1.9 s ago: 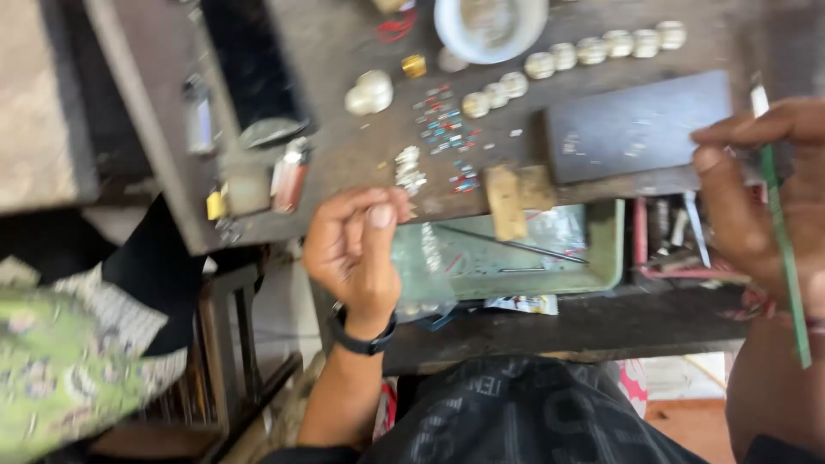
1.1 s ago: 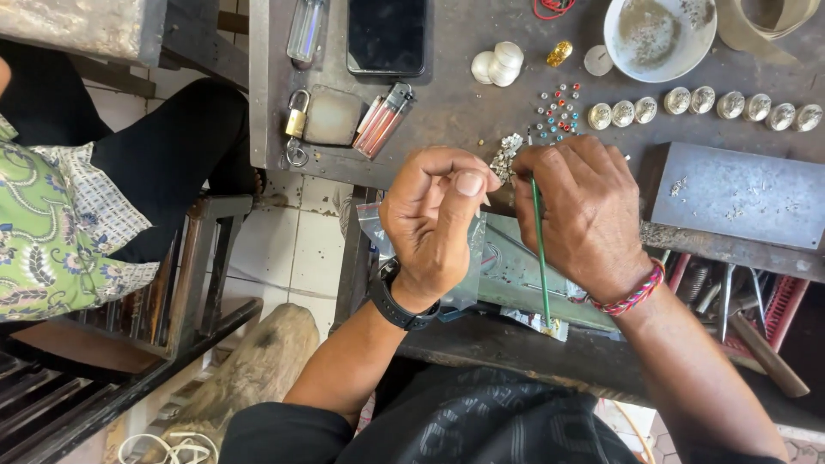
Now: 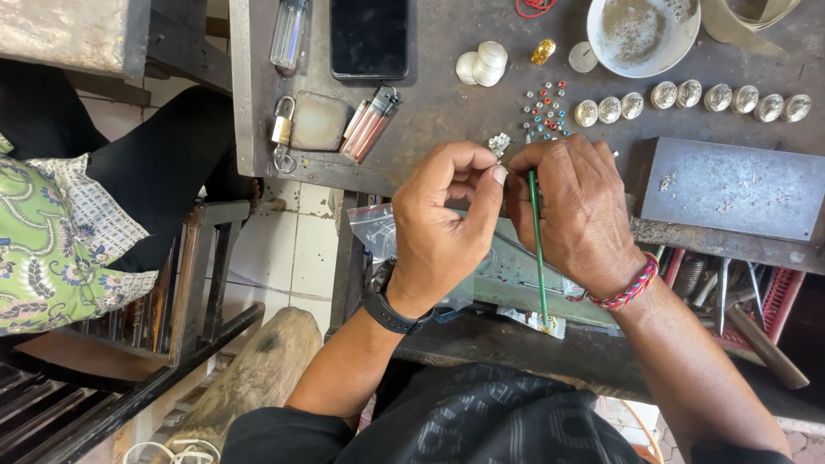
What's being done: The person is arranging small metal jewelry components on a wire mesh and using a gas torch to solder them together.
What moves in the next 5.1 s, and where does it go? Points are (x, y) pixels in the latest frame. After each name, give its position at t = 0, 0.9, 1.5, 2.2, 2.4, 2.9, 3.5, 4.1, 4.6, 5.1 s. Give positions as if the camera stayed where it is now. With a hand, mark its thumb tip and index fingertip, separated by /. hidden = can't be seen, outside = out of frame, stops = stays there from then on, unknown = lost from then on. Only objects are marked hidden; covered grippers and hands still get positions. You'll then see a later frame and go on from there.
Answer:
thin green paintbrush: (538, 235) (517, 237) (533, 240) (522, 245) (532, 246) (523, 243) (599, 266) (635, 302) (703, 330) (730, 345)
left hand: (493, 169)/(492, 169) (480, 168)/(484, 168) (480, 171)/(480, 171) (482, 172)/(487, 170) (484, 171)/(486, 168) (482, 170)/(486, 168) (536, 196)/(542, 192) (585, 231)/(582, 234) (572, 219)/(576, 217) (577, 225)/(573, 220)
right hand: (522, 173)/(522, 168) (531, 174)/(517, 174) (523, 178)/(522, 179) (539, 186)/(522, 183) (529, 186)/(529, 184) (517, 181)/(505, 181) (573, 197)/(582, 213) (595, 246)/(629, 267) (663, 263)/(667, 224) (645, 273)/(667, 261)

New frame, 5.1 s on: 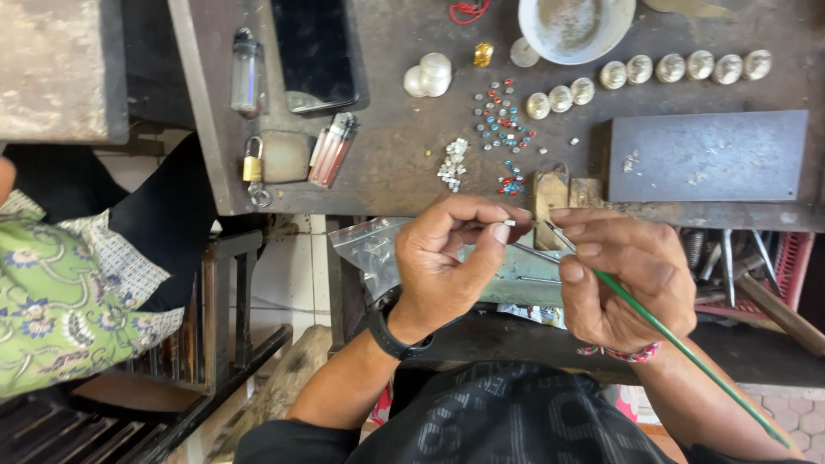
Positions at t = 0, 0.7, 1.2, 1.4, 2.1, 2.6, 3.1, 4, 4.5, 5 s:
thin green paintbrush: (660, 329) (624, 348) (621, 346) (621, 346) (633, 348) (615, 313) (604, 299) outside outside (797, 255)
tiny silver jewelry component: (509, 223) (523, 232) (521, 232) (521, 231) (522, 233) hidden hidden hidden outside hidden
left hand: (505, 226)/(502, 222) (510, 236)/(509, 227) (509, 236)/(510, 227) (509, 236)/(510, 227) (512, 235)/(511, 229) (515, 238)/(517, 232) (531, 241)/(531, 235) (528, 223)/(520, 213) (518, 219)/(511, 209) (478, 205)/(476, 198)
right hand: (575, 265)/(595, 250) (549, 276)/(560, 265) (548, 267)/(556, 267) (555, 264)/(555, 267) (550, 275)/(561, 267) (567, 252)/(563, 234) (551, 246)/(580, 248) unknown

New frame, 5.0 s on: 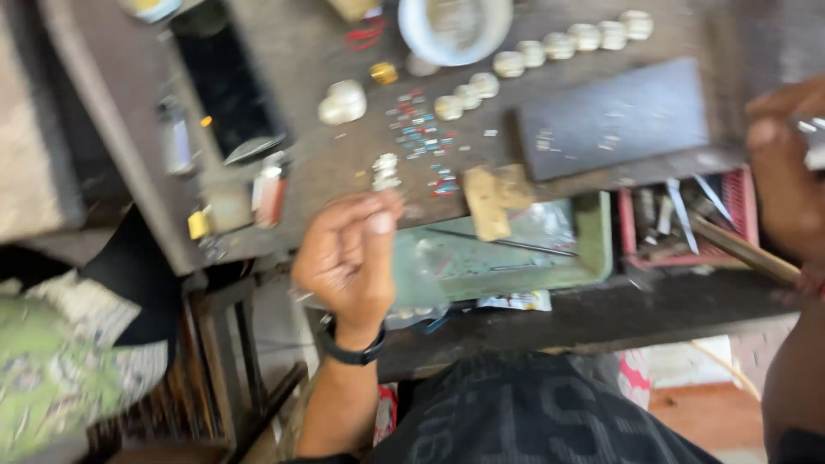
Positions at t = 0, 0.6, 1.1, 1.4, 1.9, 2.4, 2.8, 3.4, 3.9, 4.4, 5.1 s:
thin green paintbrush: (703, 195) (436, 242) (414, 243) (494, 238) (524, 239) (531, 298) (521, 306) (521, 309) (532, 309) (500, 274) outside
tiny silver jewelry component: hidden hidden hidden hidden (400, 215) (404, 220) (411, 222) (414, 222) (414, 222) (434, 229) (720, 140)
left hand: (380, 215)/(377, 209) (322, 217)/(319, 210) (328, 216)/(324, 209) (382, 211)/(374, 197) (395, 223)/(394, 216) (403, 228)/(397, 221) (410, 231)/(404, 222) (411, 231)/(405, 222) (412, 233)/(406, 223) (425, 235)/(424, 228) (442, 230)/(432, 222)

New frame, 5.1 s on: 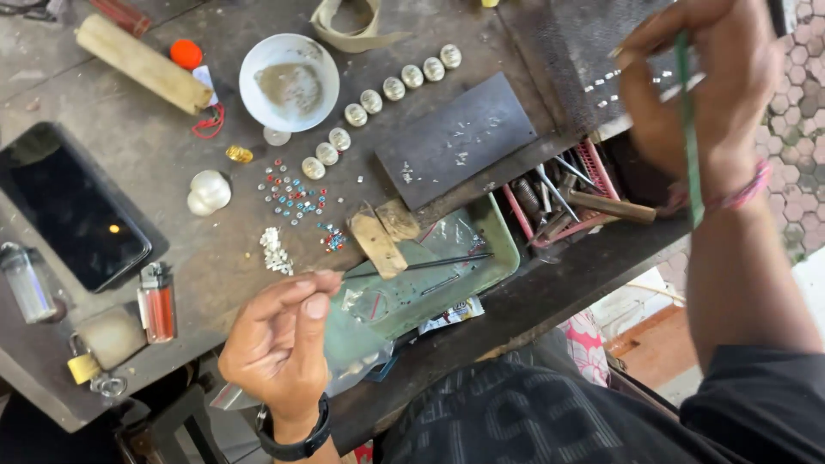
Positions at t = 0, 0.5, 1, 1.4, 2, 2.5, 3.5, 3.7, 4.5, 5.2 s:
thin green paintbrush: (687, 119) (715, 85) (713, 91) (742, 100) (348, 295) (309, 320) (328, 225) (308, 78) (342, 189) (375, 296)
tiny silver jewelry component: (532, 140) (649, 56) (647, 61) hidden hidden hidden hidden hidden hidden hidden
tiny silver jewelry component: hidden hidden hidden hidden hidden hidden (253, 308) (253, 305) (270, 299) (277, 298)
left hand: (319, 297)/(309, 292) (320, 288)/(308, 283) (319, 287)/(309, 282) (305, 290)/(294, 285) (168, 343)/(164, 339) (168, 346)/(167, 338) (253, 313)/(248, 312) (253, 314)/(250, 308) (271, 307)/(264, 300) (279, 307)/(269, 298)
right hand: (636, 47)/(646, 39) (668, 43)/(668, 44) (660, 50)/(668, 49) (680, 34)/(674, 34) (289, 257)/(286, 255) (266, 283)/(253, 282) (276, 233)/(257, 202) (260, 89)/(256, 93) (259, 69)/(284, 76) (313, 306)/(330, 282)

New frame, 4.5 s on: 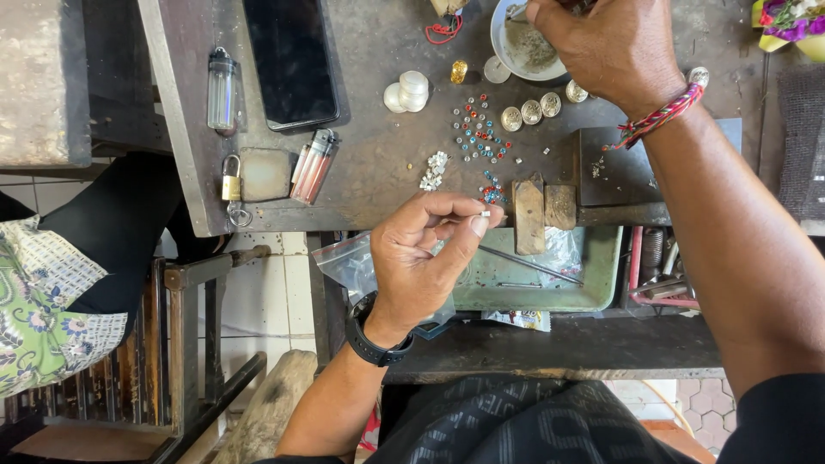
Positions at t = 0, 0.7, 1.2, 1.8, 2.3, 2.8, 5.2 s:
thin green paintbrush: (636, 144) (621, 259) (621, 279) (623, 280) (626, 283) (627, 280) outside
tiny silver jewelry component: (486, 214) (501, 218) (501, 216) (501, 215) (500, 216) (501, 216) outside
left hand: (482, 221)/(480, 212) (483, 225)/(478, 213) (484, 226)/(480, 213) (486, 224)/(482, 212) (487, 226)/(483, 214) (489, 226)/(485, 214) (513, 227)/(504, 217)
right hand: (540, 2)/(564, 20) (546, 239)/(562, 226) (529, 242)/(533, 240) (531, 241)/(544, 234) (531, 245)/(543, 235) (534, 242)/(552, 233) outside

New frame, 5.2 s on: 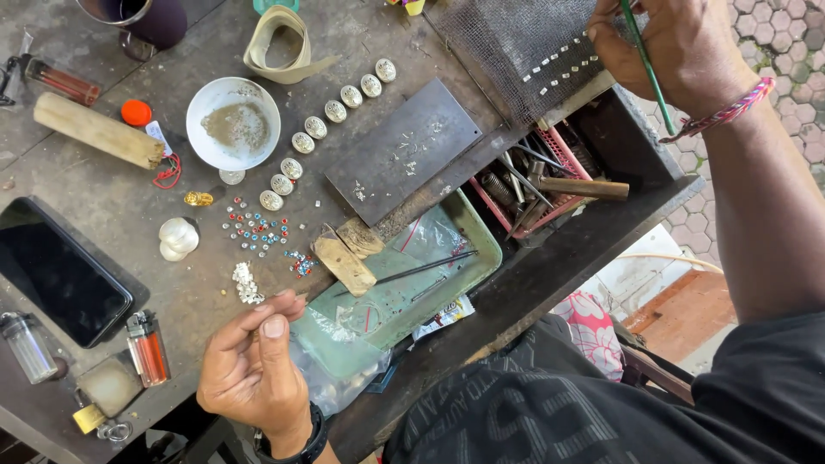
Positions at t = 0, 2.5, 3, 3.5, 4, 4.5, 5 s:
thin green paintbrush: (642, 54) hidden (453, 75) (470, 104) stops
red disposable lighter: (147, 349) (147, 349) (147, 349) (147, 349) (152, 340) (143, 349) (211, 383)
left hand: (273, 318)/(265, 313) (236, 365)/(235, 362) (217, 370)/(223, 365) outside (161, 392)/(147, 405) (169, 379)/(156, 374) (270, 428)/(254, 427)

